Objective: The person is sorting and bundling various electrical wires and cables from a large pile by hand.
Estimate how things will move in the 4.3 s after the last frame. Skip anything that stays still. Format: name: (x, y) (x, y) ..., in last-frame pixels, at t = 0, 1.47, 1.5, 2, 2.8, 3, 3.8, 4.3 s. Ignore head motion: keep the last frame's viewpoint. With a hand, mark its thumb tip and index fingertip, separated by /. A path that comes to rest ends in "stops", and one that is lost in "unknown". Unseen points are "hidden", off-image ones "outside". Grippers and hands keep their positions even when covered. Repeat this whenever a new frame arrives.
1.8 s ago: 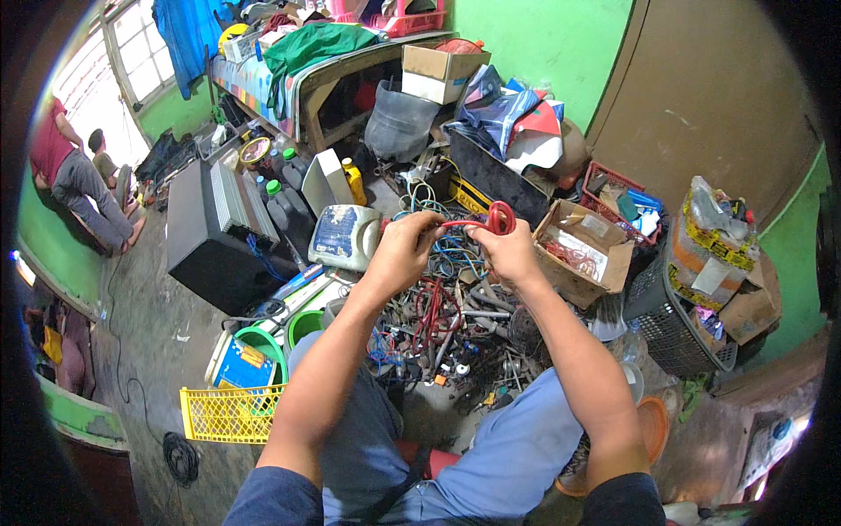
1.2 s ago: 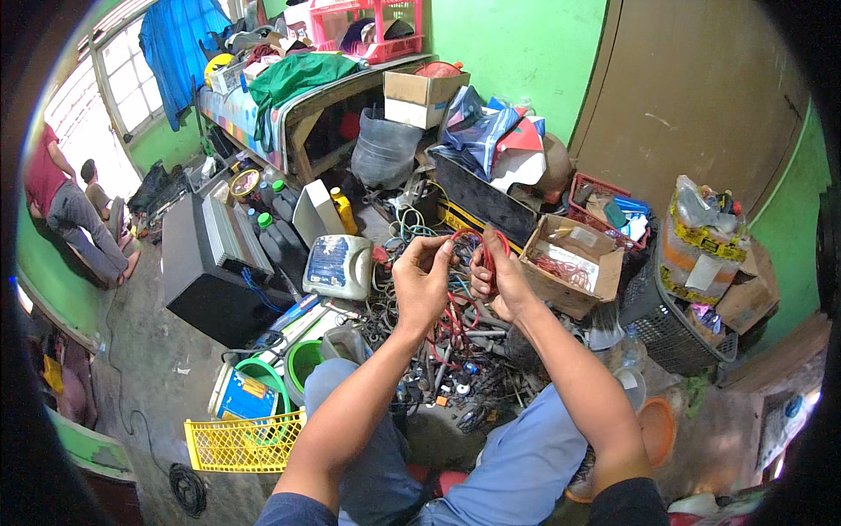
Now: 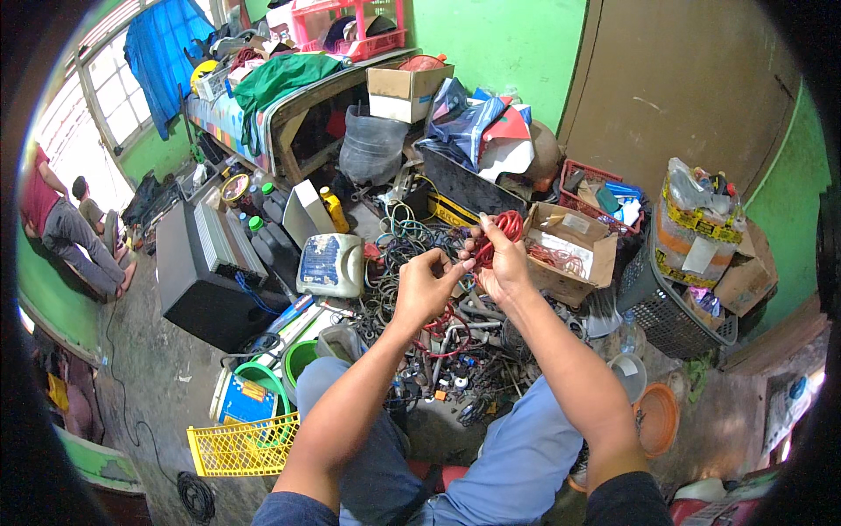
red electrical cable: (499, 234) (455, 272) (455, 272) (451, 270) (462, 280) (468, 272) (554, 212) (436, 245)
left hand: (470, 265)/(445, 278) (433, 292)/(421, 276) (433, 292)/(421, 276) (427, 283)/(421, 268) (434, 281)/(424, 264) (438, 275)/(426, 264) (408, 248)/(396, 253) (306, 219)/(313, 230)
right hand: (484, 217)/(483, 225) (459, 242)/(457, 282) (457, 243)/(455, 284) (436, 280)/(438, 293) (437, 312)/(445, 297) (437, 298)/(452, 296) (525, 203)/(537, 227) (617, 230)/(616, 239)

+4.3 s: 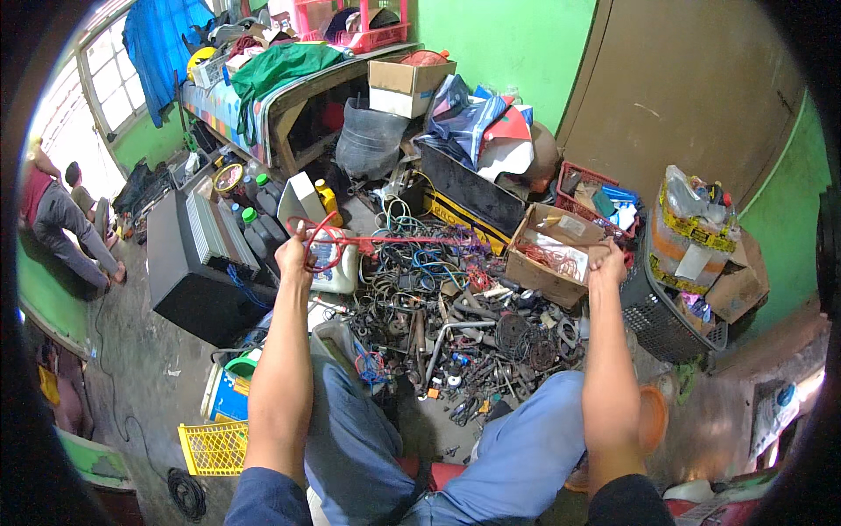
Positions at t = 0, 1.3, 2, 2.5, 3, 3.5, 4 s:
red electrical cable: (434, 241) (486, 271) (514, 238) (498, 259) (485, 254) (474, 261) (477, 252)
left hand: (300, 210)/(307, 222) (346, 215)/(363, 219) (397, 227)/(404, 232) (397, 223)/(400, 235) (417, 237)/(416, 242) (437, 253)/(438, 254) (430, 240)/(430, 245)
right hand: (613, 231)/(612, 240) (470, 295)/(481, 289) (489, 236)/(507, 239) (481, 252)/(497, 242) (473, 259)/(486, 254) (457, 274)/(465, 265) (458, 264)/(469, 251)

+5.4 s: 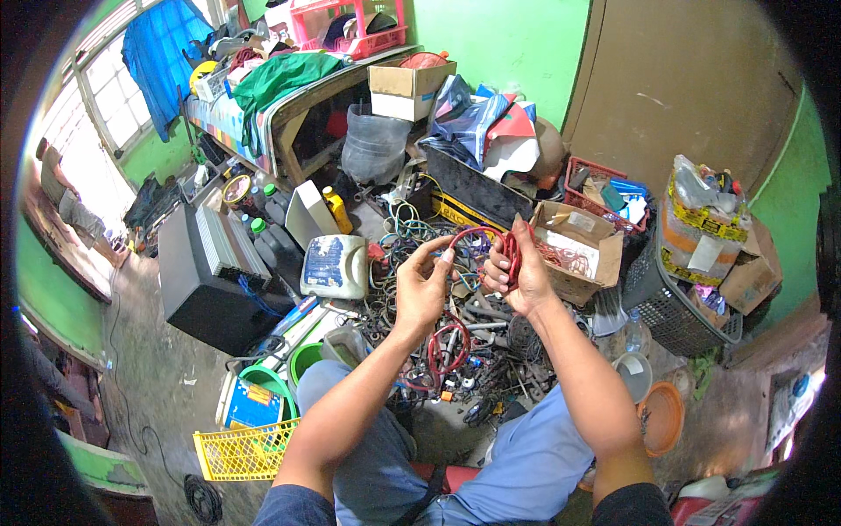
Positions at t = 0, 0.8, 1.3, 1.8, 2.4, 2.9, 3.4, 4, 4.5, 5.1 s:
red electrical cable: (510, 255) (495, 250) (527, 235) (544, 230) (481, 258) (464, 276) (475, 279) (480, 253) (520, 234) (511, 245)
left hand: (452, 252)/(453, 243) (474, 274)/(473, 265) (485, 281)/(465, 293) (487, 313)/(472, 307) (446, 287)/(439, 274) (446, 282)/(434, 269) (454, 285)/(445, 276) (451, 260)/(447, 260) (443, 255)/(441, 248) (461, 273)/(465, 258)
right hand: (521, 218)/(500, 248) (473, 242)/(475, 248) (509, 219)/(510, 230) (516, 218)/(526, 240) (449, 274)/(472, 283) (444, 307)/(450, 300) (445, 304)/(448, 291) (442, 267)/(449, 271) (494, 227)/(504, 248) (501, 222)/(500, 255)

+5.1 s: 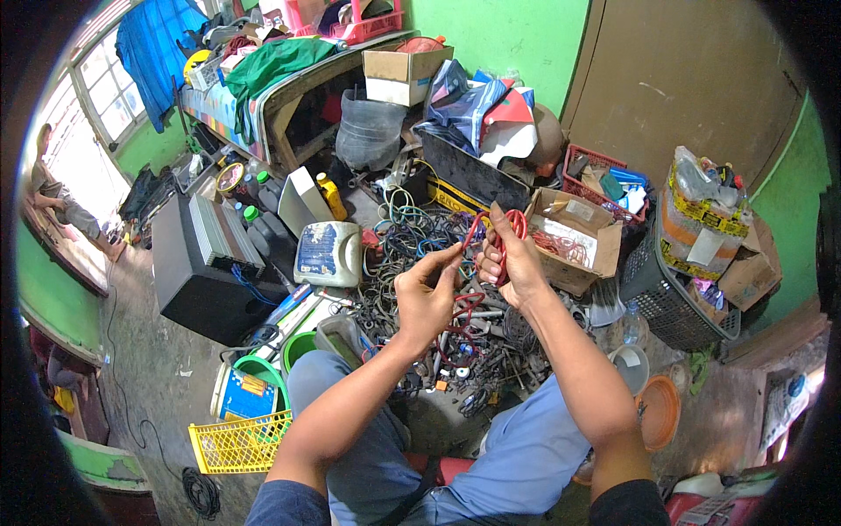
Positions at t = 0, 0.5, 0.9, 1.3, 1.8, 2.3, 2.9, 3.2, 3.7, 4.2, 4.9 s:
red electrical cable: (507, 233) (490, 229) (526, 220) (543, 213) (490, 231) (461, 255) (471, 263) (512, 226) (576, 206) (587, 210) (496, 240)
left hand: (456, 261)/(459, 246) (464, 263)/(457, 251) (477, 266)/(462, 279) (480, 287)/(455, 295) (432, 268)/(416, 260) (432, 259)/(426, 250) (437, 257)/(437, 249) (422, 244)/(411, 244) (401, 217)/(385, 236) (364, 204)/(373, 224) (392, 213)/(403, 230)
right hand: (497, 208)/(496, 243) (455, 234)/(467, 240) (506, 205)/(508, 215) (515, 200)/(520, 214) (461, 236)/(480, 232) (444, 281)/(470, 249) (453, 282)/(460, 273) (478, 235)/(493, 244) (555, 192)/(555, 197) (572, 190)/(576, 202) (464, 251)/(475, 244)

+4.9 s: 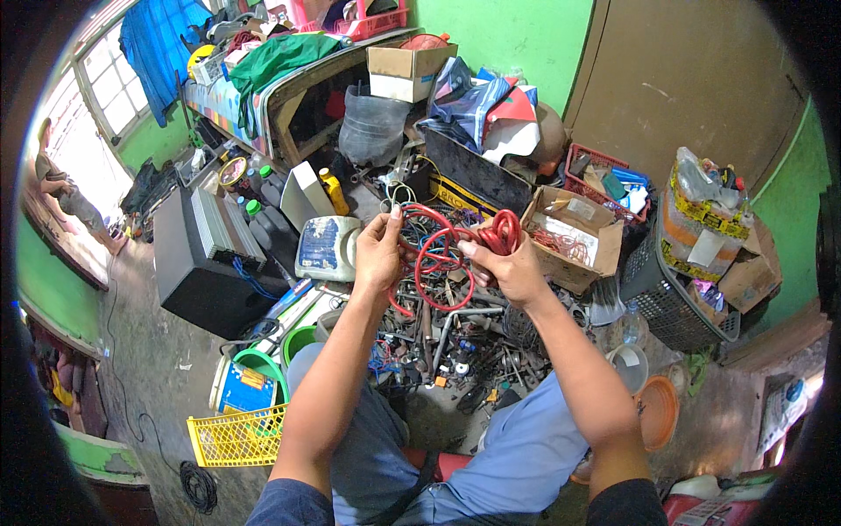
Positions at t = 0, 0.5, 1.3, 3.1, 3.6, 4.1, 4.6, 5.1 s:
red electrical cable: (498, 235) (486, 239) (521, 227) (503, 234) (504, 221) (574, 207) (642, 229) (659, 257)
left hand: (395, 207)/(406, 224) (375, 206)/(386, 218) (374, 200)/(369, 204) (444, 257)/(436, 238) (413, 246)/(426, 219) (364, 201)/(372, 224) (370, 220)/(348, 221) (359, 230)/(341, 225)
right hand: (466, 245)/(477, 238) (456, 255)/(470, 256) (495, 235)/(508, 237) (478, 239)/(486, 236) (471, 232)/(486, 234) (541, 202)/(552, 210) (624, 224)/(627, 231) (644, 250)/(646, 259)

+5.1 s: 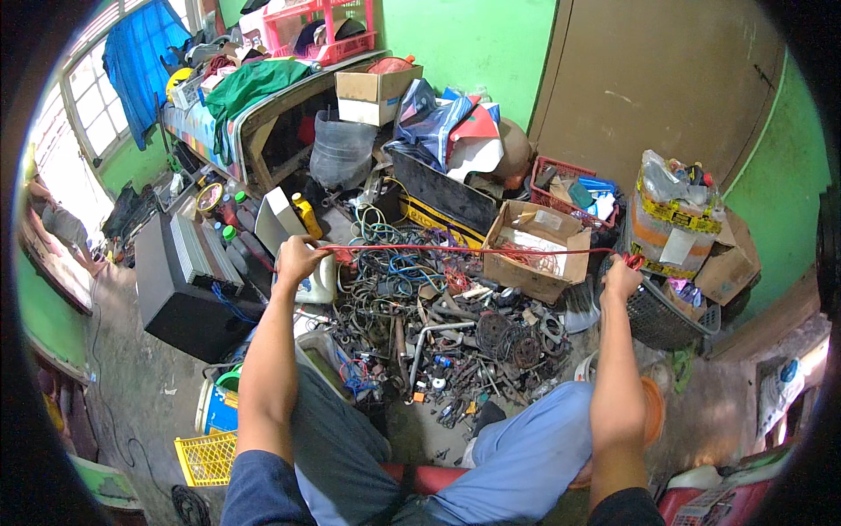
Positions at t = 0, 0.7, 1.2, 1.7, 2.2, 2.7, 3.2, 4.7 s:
red electrical cable: (628, 262) (501, 235) (476, 223) (457, 236) (439, 242) (447, 230) (487, 222) (455, 251)
left hand: (332, 251)/(315, 247) (430, 273)/(420, 225) (380, 231)/(383, 224) (382, 232)/(389, 218) (414, 255)/(423, 227) (419, 272)/(432, 245) (433, 277)/(422, 268) (419, 259)/(418, 255)
right hand: (615, 255)/(618, 265) (473, 238)/(483, 244) (455, 216)/(462, 227) (440, 219)/(436, 234) (434, 219)/(424, 237) (428, 221)/(427, 229) (485, 200)/(480, 205) (429, 260)/(430, 263)

